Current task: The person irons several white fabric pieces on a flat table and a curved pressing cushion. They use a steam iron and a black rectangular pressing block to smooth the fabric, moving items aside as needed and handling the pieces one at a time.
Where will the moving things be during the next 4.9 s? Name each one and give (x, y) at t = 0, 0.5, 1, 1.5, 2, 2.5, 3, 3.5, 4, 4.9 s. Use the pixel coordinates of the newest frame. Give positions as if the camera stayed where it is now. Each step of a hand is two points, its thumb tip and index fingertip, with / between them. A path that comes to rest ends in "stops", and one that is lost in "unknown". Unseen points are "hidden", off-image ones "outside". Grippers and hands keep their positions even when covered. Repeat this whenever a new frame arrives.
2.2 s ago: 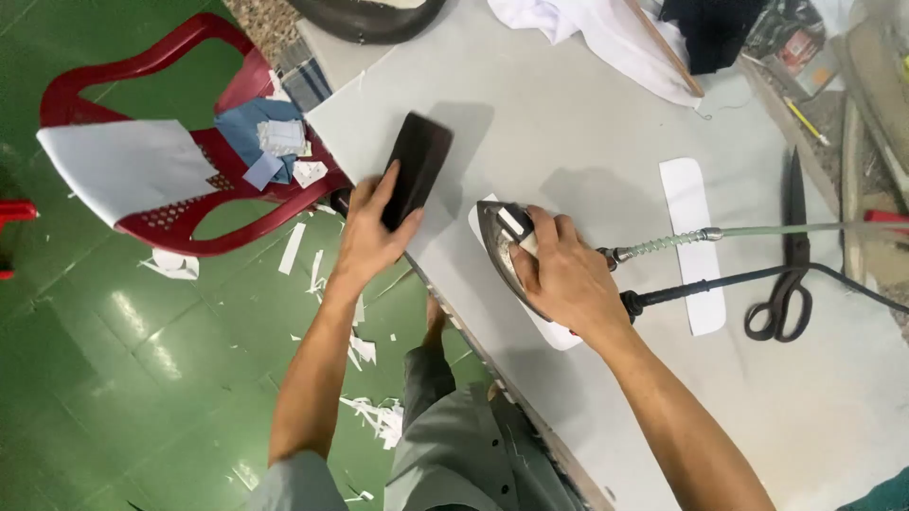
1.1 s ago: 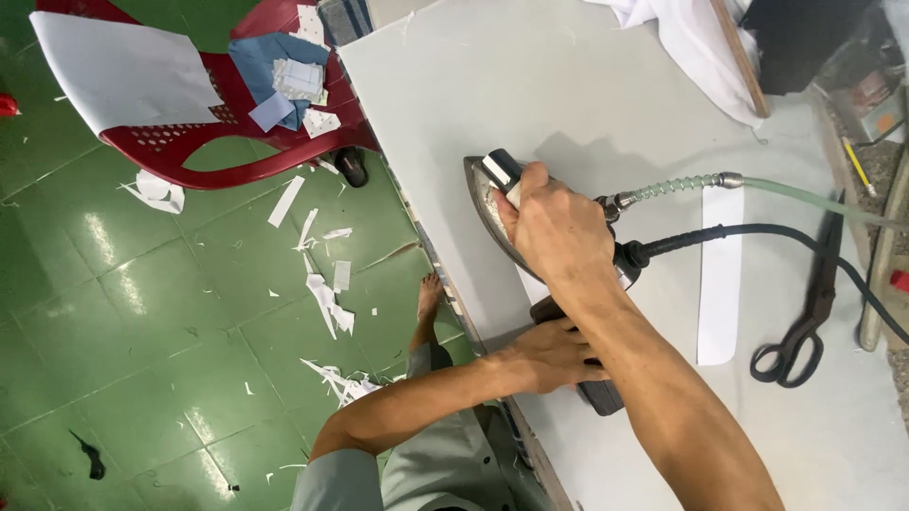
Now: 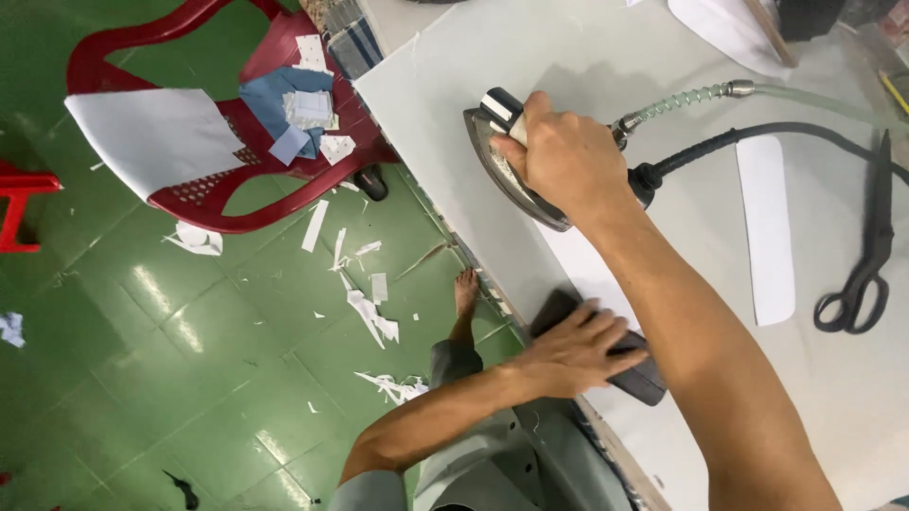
steam iron: (551, 168) (630, 288) (682, 387) (767, 458) (734, 444) (726, 435) (732, 440) (732, 440) (732, 440) (736, 421)
black rectangular pressing block: (599, 348) (480, 205) (544, 208) (629, 344) (578, 270) (534, 187) (522, 45) stops
white fabric cuff piece: (582, 263) (582, 263) (582, 263) (582, 263) (582, 263) (582, 263) (582, 263) (581, 257) (548, 240) (560, 238)
left hand: (604, 369)/(642, 347) (494, 238)/(500, 187) (547, 247)/(592, 231) (620, 369)/(667, 365) (574, 305)/(615, 289) (537, 227)/(569, 193) (518, 156)/(520, 118) (518, 221)/(522, 166) (511, 262)/(511, 237) (625, 236)/(632, 219)
right hand: (496, 140)/(544, 128) (583, 275)/(620, 268) (636, 366)/(661, 365) (760, 473)/(805, 459) (730, 430)/(770, 439) (730, 420)/(762, 441) (520, 300)/(543, 286) (515, 264)/(552, 239) (611, 323)/(660, 305) (740, 412)/(765, 395)

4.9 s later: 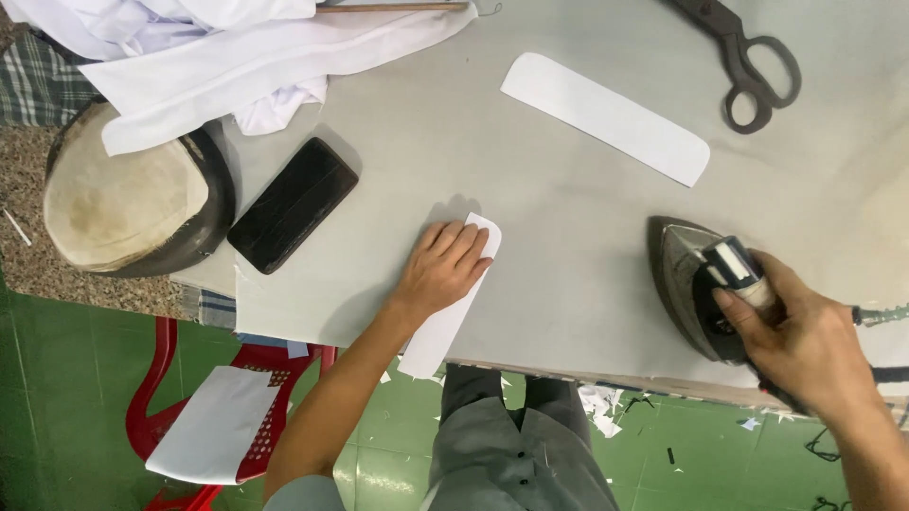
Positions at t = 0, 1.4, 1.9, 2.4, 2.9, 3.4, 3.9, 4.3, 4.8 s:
steam iron: (739, 305) (600, 254) (600, 256) (648, 283) (695, 288) (684, 281) (605, 252) (609, 252) (586, 247)
black rectangular pressing block: (293, 204) (293, 204) (292, 204) (341, 241) (478, 228) (352, 162) (339, 161) stops
left hand: (490, 253)/(483, 234) (494, 252)/(487, 226) (350, 198)/(321, 164) (380, 249)/(345, 204) (503, 262)/(526, 219) (422, 199)/(405, 161) (487, 251)/(482, 232) stops
right hand: (725, 302)/(744, 255) (540, 271)/(584, 241) (537, 261)/(592, 258) (590, 307)/(627, 265) (758, 369)/(734, 316) (656, 296)/(673, 244) (556, 261)/(580, 226) (565, 262)/(588, 226) (539, 259)/(560, 221)

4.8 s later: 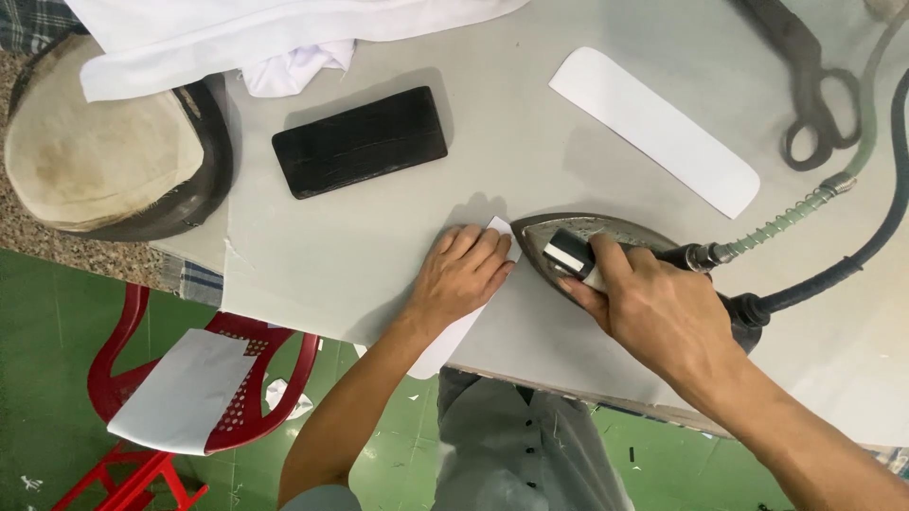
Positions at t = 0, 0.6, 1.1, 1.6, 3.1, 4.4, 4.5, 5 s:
steam iron: (625, 277) (636, 264) (671, 301) (753, 349) (646, 285) (650, 279) (669, 294) (671, 308)
black rectangular pressing block: (359, 142) (363, 143) (485, 206) (492, 216) (405, 141) (405, 141) (405, 141) (398, 151)
left hand: (512, 261)/(512, 238) (408, 173)/(377, 114) (483, 239)/(516, 196) (464, 237)/(526, 214) (478, 255)/(515, 234) (495, 258)/(505, 242) (496, 265)/(503, 249) (428, 177)/(432, 136)
right hand: (574, 284)/(600, 245) (583, 277)/(612, 254) (611, 312)/(638, 281) (702, 365)/(741, 330) (600, 301)/(630, 254) (590, 297)/(630, 258) (621, 310)/(662, 277) (632, 312)/(668, 270)

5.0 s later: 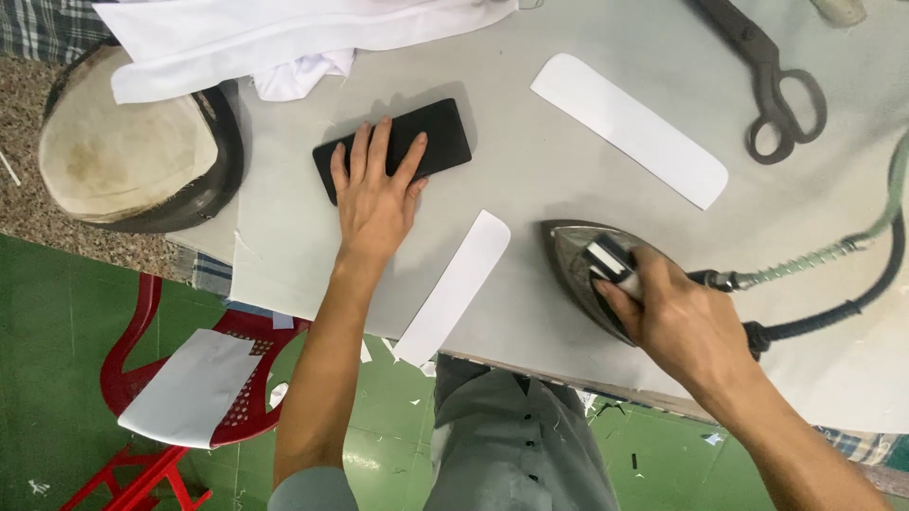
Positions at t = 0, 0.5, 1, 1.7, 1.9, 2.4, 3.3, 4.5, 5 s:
steam iron: (639, 288) (582, 246) (638, 307) (690, 310) (680, 298) (638, 271) (609, 252) (737, 317) (541, 286)
black rectangular pressing block: (392, 150) (356, 200) (470, 206) (472, 226) (419, 182) (341, 130) (341, 130) (342, 128) (356, 217)
left hand: (419, 174)/(422, 136) (396, 218)/(380, 182) (483, 239)/(511, 211) (475, 251)/(508, 240) (430, 210)/(456, 180) (507, 259)/(485, 257) (512, 262)/(492, 259) (390, 166)/(340, 118) (382, 240)/(354, 209)
right hand: (604, 293)/(636, 255) (532, 255)/(566, 236) (586, 318)/(615, 289) (648, 329)/(687, 287) (638, 317)/(675, 272) (591, 285)/(624, 244) (551, 267)/(594, 234) (719, 301)/(756, 262) (492, 262)/(532, 255)

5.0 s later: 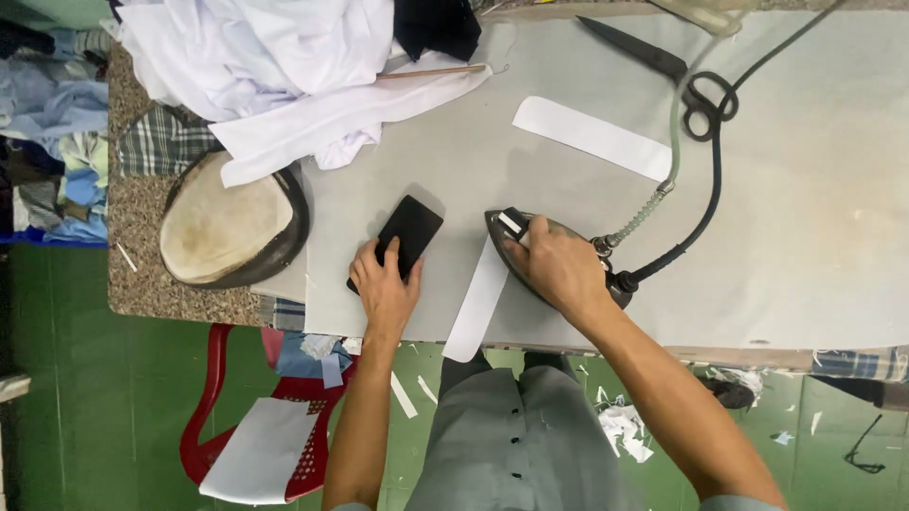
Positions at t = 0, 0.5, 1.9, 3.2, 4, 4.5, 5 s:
steam iron: (551, 260) (680, 279) (802, 253) (650, 285) (473, 254) (637, 301) (844, 259)
black rectangular pressing block: (396, 246) (513, 253) (395, 176) (395, 176) (377, 166) (473, 270) (613, 244)
white fabric cuff piece: (479, 295) (479, 295) (494, 273) (525, 274) stops
left hand: (419, 260)/(396, 237) (531, 274)/(532, 244) (465, 294)/(471, 288) (475, 302)/(455, 270) (428, 196)/(396, 151) (478, 291)/(497, 258) (585, 267)/(602, 231)
right hand: (510, 247)/(539, 238) (656, 258)/(691, 251) (556, 279)/(550, 278) (630, 301)/(625, 263) (446, 280)/(460, 253) (606, 311)/(624, 285) (852, 225)/(886, 207)

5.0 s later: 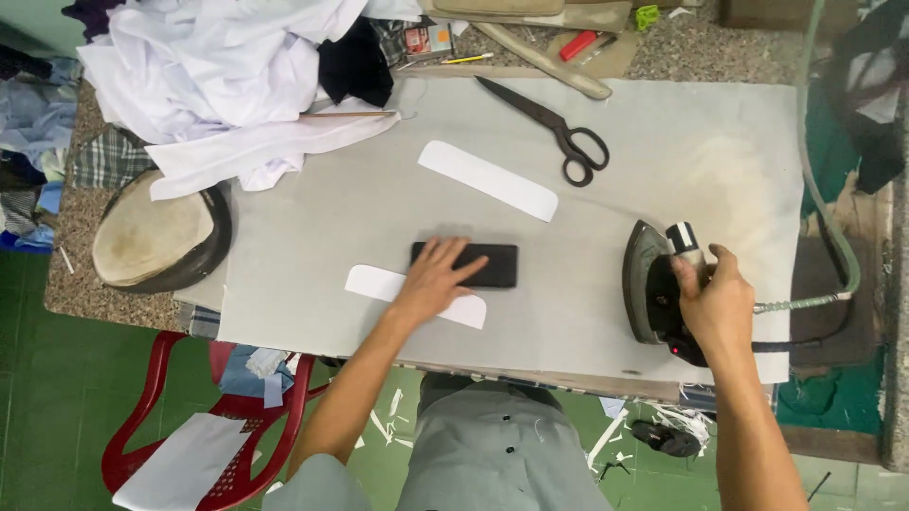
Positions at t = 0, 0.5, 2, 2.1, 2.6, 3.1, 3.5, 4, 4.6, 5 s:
black rectangular pressing block: (464, 265) (410, 204) stops
white fabric cuff piece: (415, 295) (415, 295) (433, 298) (437, 302) (249, 417) (207, 415) (235, 374) (255, 371) stops
white fabric cuff piece: (487, 180) (484, 180) (439, 298) (444, 302) (244, 416) (206, 421) (235, 383) (255, 368) stops
left hand: (472, 291)/(487, 258) (480, 187)/(490, 160) (432, 314)/(421, 279) (431, 316)/(419, 294) (171, 491)/(176, 493) (190, 496)/(198, 494) (217, 447)/(216, 455) (131, 407)/(113, 403) (337, 272)/(331, 243) (130, 330)/(115, 325)
right hand: (679, 261)/(712, 247) (626, 325)/(658, 291) (448, 236)/(455, 203) (432, 251)/(437, 219) (198, 437)/(203, 413) (99, 475)/(117, 447) (152, 402)/(173, 368) (185, 386)/(189, 369) (420, 221)/(421, 187) (279, 188)/(270, 164)

